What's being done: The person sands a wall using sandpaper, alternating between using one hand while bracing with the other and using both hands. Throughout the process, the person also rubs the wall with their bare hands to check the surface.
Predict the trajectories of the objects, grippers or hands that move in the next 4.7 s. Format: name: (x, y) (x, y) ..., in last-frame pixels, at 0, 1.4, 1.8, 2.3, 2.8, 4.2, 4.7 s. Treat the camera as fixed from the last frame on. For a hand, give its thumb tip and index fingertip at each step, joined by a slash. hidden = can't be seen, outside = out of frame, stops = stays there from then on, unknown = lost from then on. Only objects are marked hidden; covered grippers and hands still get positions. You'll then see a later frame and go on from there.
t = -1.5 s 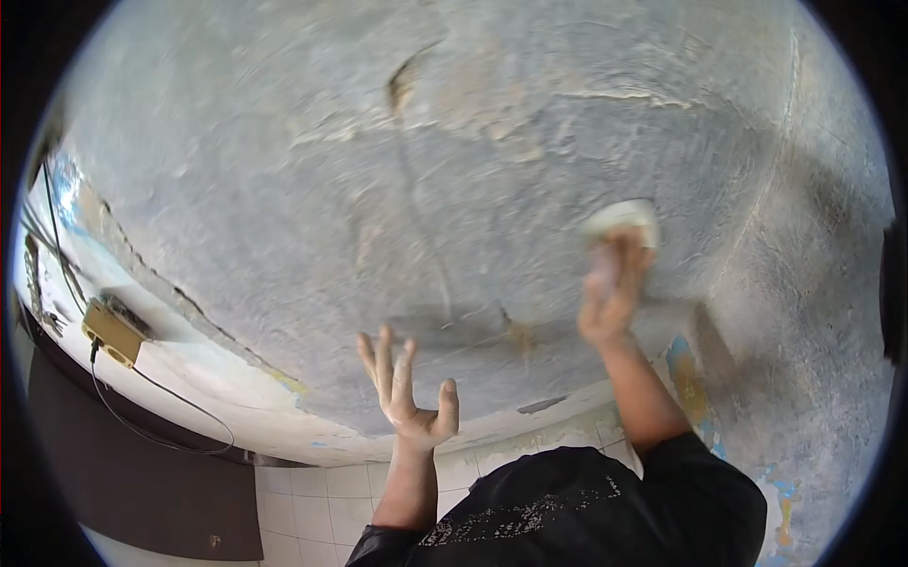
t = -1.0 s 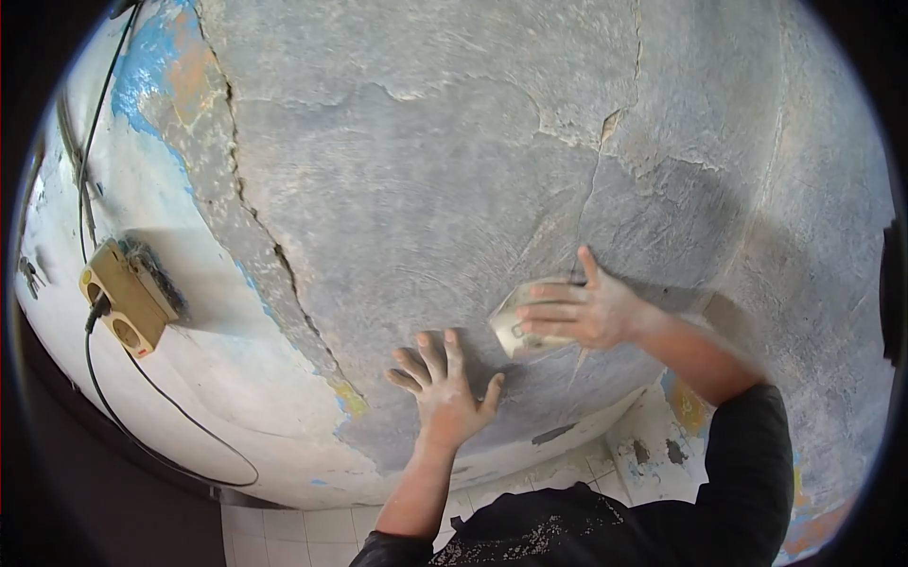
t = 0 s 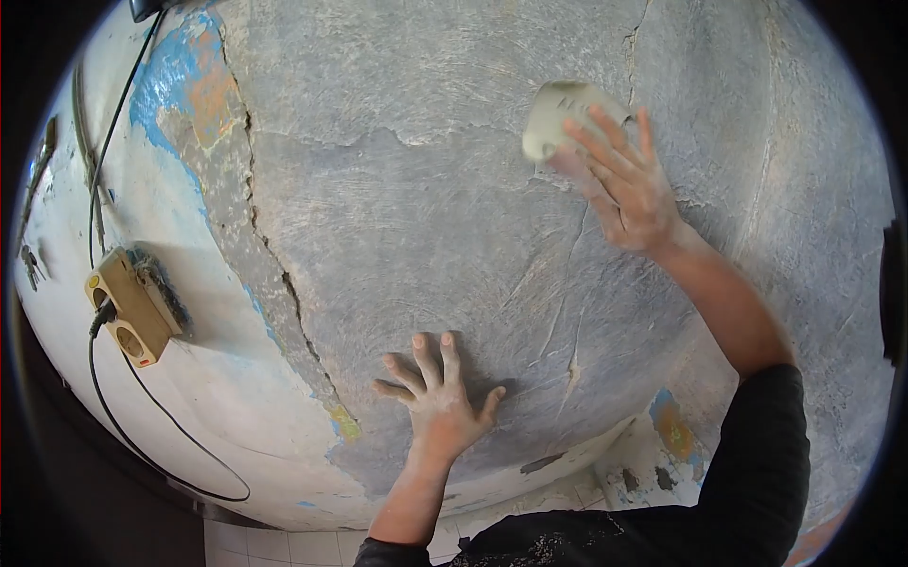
cream-backed sandpaper sheet: (572, 128) (641, 170) (684, 131) (656, 178) (639, 279) (668, 167) (686, 124)
left hand: (497, 391)/(438, 335) (513, 367)/(462, 287) (549, 349)/(512, 268) (564, 338)/(519, 264) unknown
right hand: (573, 216)/(544, 198) (637, 224)/(621, 207) (661, 196)/(654, 172) (654, 218)/(658, 196) (654, 277)/(636, 267) (675, 210)/(667, 194) (657, 185)/(650, 153)

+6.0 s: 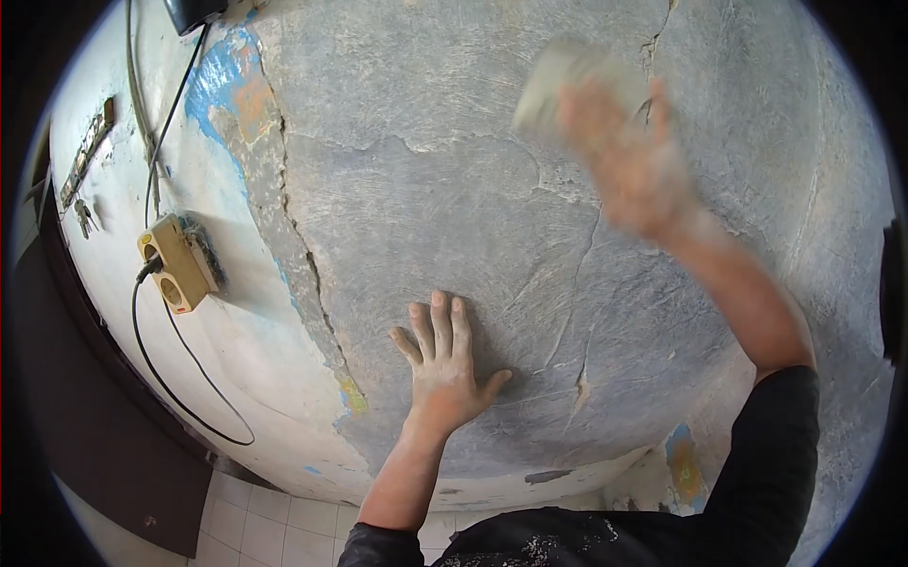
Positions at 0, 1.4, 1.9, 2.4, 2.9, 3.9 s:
cream-backed sandpaper sheet: (570, 96) (630, 302) (726, 173) (750, 175) (657, 303) (734, 169)
right hand: (593, 183)/(543, 154) (661, 275)/(631, 274) (699, 288)/(684, 251) (731, 236)/(727, 203) (687, 286)/(677, 254) (709, 227)/(713, 188)

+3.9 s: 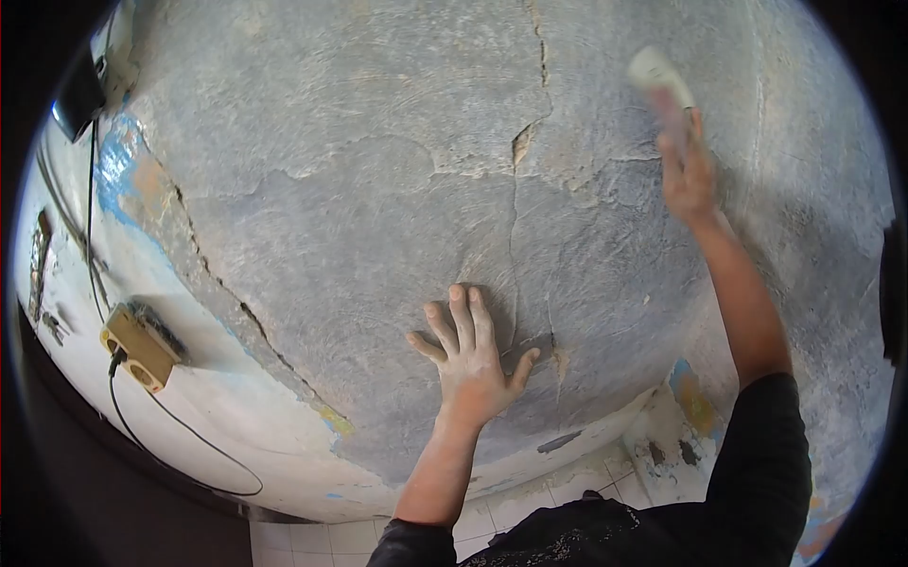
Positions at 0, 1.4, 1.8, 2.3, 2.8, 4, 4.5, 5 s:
cream-backed sandpaper sheet: (663, 92) (700, 134) (678, 142) (617, 214) (625, 138) (635, 230) (661, 114) (695, 84)
left hand: (532, 353)/(466, 296) (636, 293)/(597, 246) (640, 303)/(594, 251) (604, 323)/(564, 256) (566, 327)/(507, 263) (610, 315)/(555, 259) (598, 329)/(557, 263) (572, 333)/(517, 274)
right hand: (649, 160)/(642, 118) (704, 175)/(698, 156) (687, 174)/(687, 145) (643, 214)/(629, 180) (643, 186)/(624, 161) (672, 244)/(654, 199) (674, 174)/(653, 141) (683, 130)/(662, 98)

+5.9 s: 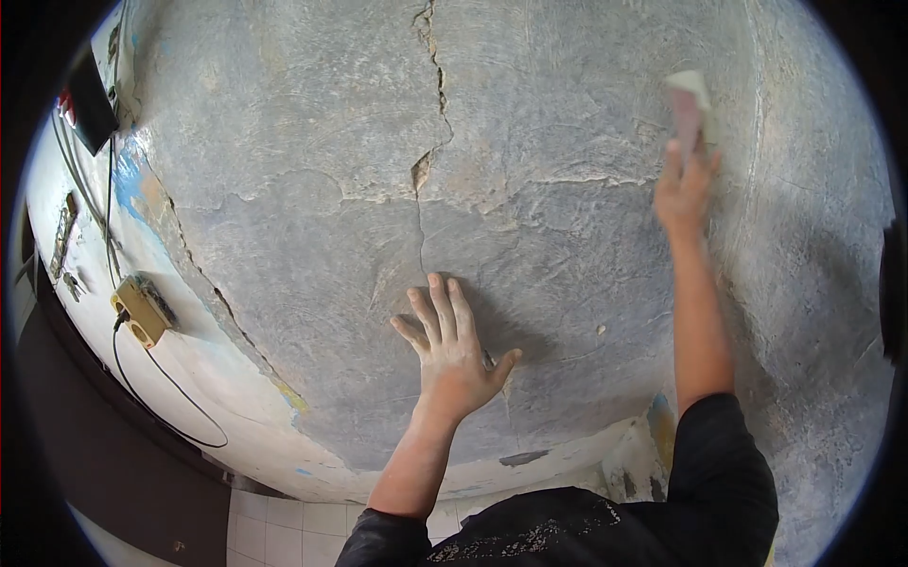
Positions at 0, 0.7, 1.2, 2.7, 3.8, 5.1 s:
cream-backed sandpaper sheet: (690, 113) (599, 148) (662, 98) (519, 261) (628, 119) (622, 122)
right hand: (652, 159)/(655, 126) (630, 190)/(616, 154) (648, 150)/(644, 122) (569, 255)/(549, 203) (630, 176)/(629, 145) (620, 183)/(620, 154)

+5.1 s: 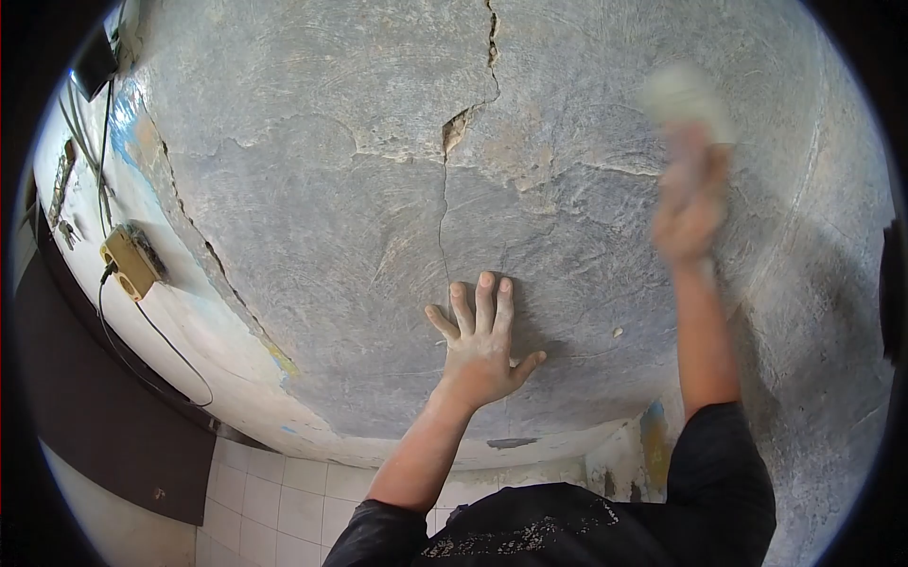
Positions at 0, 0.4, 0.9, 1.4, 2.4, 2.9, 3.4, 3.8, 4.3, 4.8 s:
cream-backed sandpaper sheet: (690, 119) (753, 114) (625, 166) (566, 274) (707, 84) (683, 95) (568, 252) (590, 246) (569, 262) (673, 104)
left hand: (536, 357)/(496, 283) (537, 357)/(498, 284) (536, 353)/(492, 281) (537, 355)/(489, 285) (503, 355)/(438, 286) (504, 357)/(439, 289) (529, 351)/(468, 285) (531, 350)/(470, 288) (515, 362)/(467, 290) (497, 360)/(440, 286)
right hand: (677, 185)/(680, 154) (655, 194)/(647, 145) (638, 222)/(617, 185) (620, 272)/(593, 237) (694, 169)/(671, 123) (679, 176)/(647, 137) (604, 262)/(579, 228) (641, 242)/(622, 201) (617, 267)/(588, 241) (665, 180)/(656, 142)

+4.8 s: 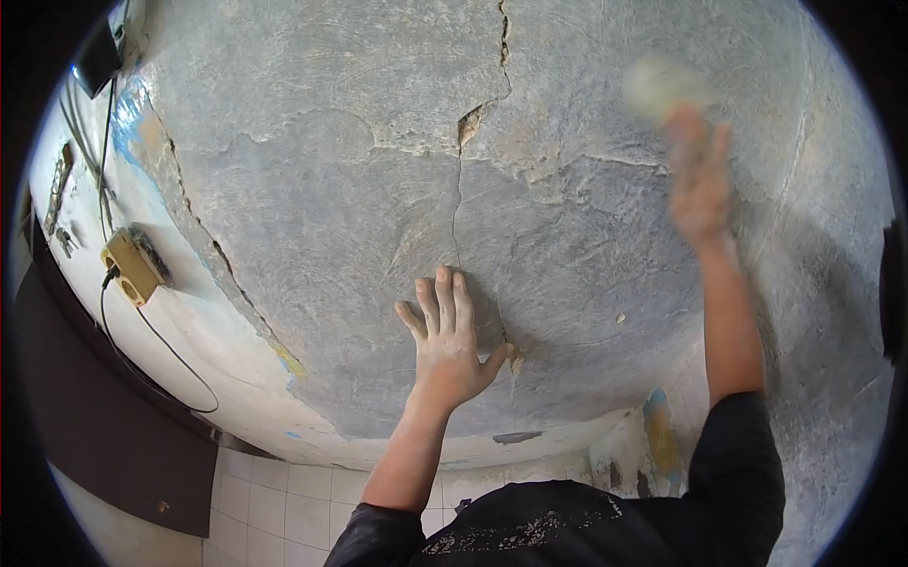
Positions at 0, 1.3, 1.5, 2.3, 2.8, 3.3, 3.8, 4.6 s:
cream-backed sandpaper sheet: (667, 99) (723, 110) (543, 271) (532, 291) (617, 245) (708, 214) (754, 209) (729, 222)
left hand: (507, 348)/(451, 278) (526, 336)/(457, 278) (525, 337)/(455, 279) (522, 344)/(461, 279) (553, 333)/(497, 268) (606, 333)/(579, 266) (591, 335)/(566, 276) (518, 354)/(516, 309)
right hand: (661, 169)/(651, 134) (696, 164)/(676, 128) (598, 288)/(578, 234) (593, 260)/(568, 234) (651, 251)/(650, 216) (706, 257)/(710, 228) (722, 242)/(712, 236) (681, 245)/(682, 232)

